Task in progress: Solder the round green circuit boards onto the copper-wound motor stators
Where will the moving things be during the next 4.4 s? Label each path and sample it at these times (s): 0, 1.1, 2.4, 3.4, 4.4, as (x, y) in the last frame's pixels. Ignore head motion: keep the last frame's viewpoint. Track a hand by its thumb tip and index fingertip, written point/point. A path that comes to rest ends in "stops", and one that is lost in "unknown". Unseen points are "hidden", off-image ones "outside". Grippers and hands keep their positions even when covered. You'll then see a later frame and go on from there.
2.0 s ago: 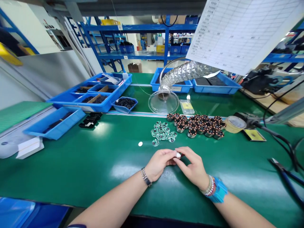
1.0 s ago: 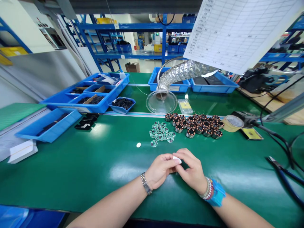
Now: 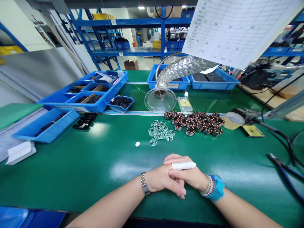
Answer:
white finger cot: (183, 166) (166, 151) (167, 144) (169, 147) (172, 150)
white finger cot: (137, 144) (137, 144) (176, 152) (175, 160) (177, 162)
left hand: (188, 194)/(197, 172) (177, 155)/(173, 158) (176, 152)/(175, 145) (179, 162)/(177, 151) (178, 163)/(181, 153)
right hand: (169, 172)/(165, 166) (186, 145)/(184, 146) (177, 156)/(173, 150) (173, 166)/(169, 157) (175, 167)/(171, 160)

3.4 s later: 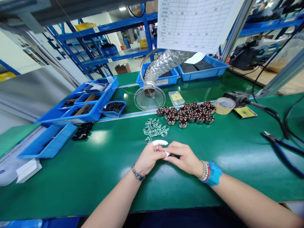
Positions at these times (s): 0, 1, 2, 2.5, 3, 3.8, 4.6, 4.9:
white finger cot: (160, 142) (162, 144) (160, 145) (157, 140) (159, 141) (154, 140) (159, 141) (163, 144)
white finger cot: (167, 154) (168, 155) (169, 156) (164, 151) (164, 146) (162, 148) (167, 153) (167, 160)
left hand: (170, 155)/(168, 145) (168, 156)/(172, 146) (173, 158)/(168, 152) (169, 150)/(164, 144) (167, 145)/(165, 140) (166, 146)/(161, 139) (171, 152)/(166, 142) (173, 161)/(172, 147)
right hand: (165, 159)/(160, 152) (165, 160)/(161, 154) (166, 161)/(164, 156) (170, 153)/(167, 151) (168, 153)/(164, 154) (170, 149)/(166, 149) (170, 156)/(165, 152) (166, 164)/(161, 160)

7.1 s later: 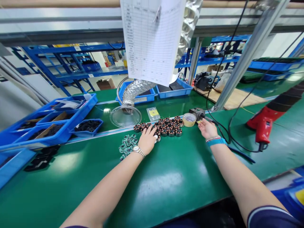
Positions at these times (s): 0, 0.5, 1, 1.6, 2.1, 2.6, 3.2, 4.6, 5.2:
soldering iron: (208, 120) (209, 128) (226, 131) (207, 143) (135, 151) (147, 160) (152, 166) (143, 195) (143, 197)
copper-wound motor stator: (157, 137) (148, 187) (144, 193) (144, 193) (144, 193) (144, 193) (144, 193) (144, 197) (145, 200)
round green circuit board: hidden hidden hidden hidden (134, 149) (150, 158) (153, 164) (142, 195) (144, 199)
left hand: (155, 139)/(157, 139) (150, 191)/(151, 188) (131, 206)/(138, 196) (135, 213)/(137, 202) (123, 178)/(126, 173) (131, 190)/(137, 183) (133, 199)/(136, 189) (136, 201)/(138, 204) (141, 201)/(142, 201)
right hand: (205, 117)/(203, 117) (201, 123)/(205, 120) (218, 126)/(217, 127) (199, 140)/(198, 134) (138, 153)/(132, 149) (149, 162)/(143, 156) (153, 168)/(148, 161) (145, 203)/(137, 194) (144, 208)/(138, 196)

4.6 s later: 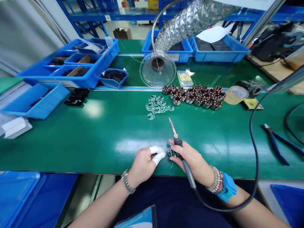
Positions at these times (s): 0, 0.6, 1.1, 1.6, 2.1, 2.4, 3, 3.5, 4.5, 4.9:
soldering iron: (181, 152) (182, 153) (183, 150) (201, 161) (206, 165) (206, 164) (205, 164) (198, 158) (187, 150) (187, 151)
left hand: (164, 154)/(166, 157) (171, 155)/(170, 156) (174, 153)/(171, 155) (170, 151)/(168, 153) (169, 151)/(168, 153) (169, 151)/(168, 153) (169, 151)/(168, 154) (169, 151)/(168, 154) (171, 155)/(174, 153) (172, 158)/(171, 157)
right hand: (174, 158)/(169, 149) (174, 162)/(172, 150) (176, 154)/(170, 148) (192, 162)/(187, 154) (197, 162)/(190, 157) (196, 160)/(189, 155) (195, 161)/(189, 155) unknown

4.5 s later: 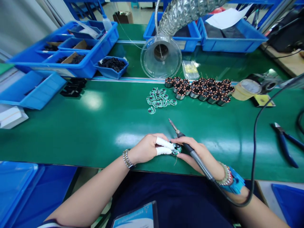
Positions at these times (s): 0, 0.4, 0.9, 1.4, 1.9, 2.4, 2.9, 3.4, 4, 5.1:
soldering iron: (189, 148) (189, 148) (190, 150) (210, 167) (211, 180) (211, 180) (193, 152) (192, 154) (192, 151) (220, 164)
copper-wound motor stator: (176, 150) (175, 150) (175, 150) (175, 150) (175, 150) (175, 150) (174, 150) (177, 154) (177, 157) (178, 158)
round green circuit board: (176, 149) (176, 149) (176, 149) (176, 149) (176, 149) (175, 149) (175, 149) (178, 153) (177, 157) (178, 156)
left hand: (171, 153)/(175, 151) (173, 156)/(172, 154) (169, 153)/(170, 155) (168, 153)/(169, 157) (168, 153)/(169, 157) (167, 154)/(169, 157) (167, 153)/(169, 156) (173, 168)/(171, 161) (176, 156)/(174, 158) (174, 153)/(172, 156)
right hand: (179, 155)/(175, 141) (179, 155)/(175, 141) (179, 156)/(175, 141) (199, 165)/(194, 155) (200, 173)/(188, 168) (199, 174)/(188, 168) (186, 155)/(177, 148) (181, 160)/(178, 148) (179, 154)/(176, 146) (207, 162)/(199, 154)

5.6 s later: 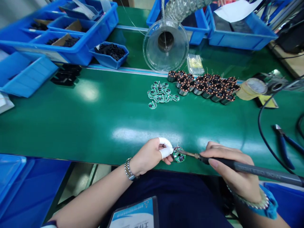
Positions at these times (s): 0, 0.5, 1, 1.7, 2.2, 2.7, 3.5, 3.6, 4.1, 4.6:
soldering iron: (225, 164) (225, 164) (232, 159) (195, 147) (192, 149) (192, 149) (192, 149) (192, 149) (194, 150) (192, 153)
copper-wound motor stator: (178, 156) (178, 156) (178, 156) (178, 149) (178, 149) (177, 150) (177, 148) (178, 149) (178, 150) (175, 153)
round green circuit board: (179, 155) (179, 155) (179, 155) (178, 147) (178, 148) (177, 148) (178, 147) (179, 148) (178, 148) (175, 152)
left hand: (174, 151)/(173, 154) (174, 150)/(173, 154) (173, 151)/(173, 154) (175, 151)/(175, 153) (170, 152)/(173, 145) (167, 151)/(171, 152) (167, 161)/(172, 149) (169, 163)/(174, 149) (172, 173)/(175, 174) (165, 150)/(166, 148)
right hand: (209, 160)/(201, 157) (209, 159)/(201, 156) (220, 159)/(215, 147) (181, 154)/(182, 140) (178, 154)/(179, 142) (178, 154)/(179, 142) (180, 155)/(179, 144) (180, 155)/(180, 144) (181, 156)/(180, 143) (179, 159)/(178, 146)

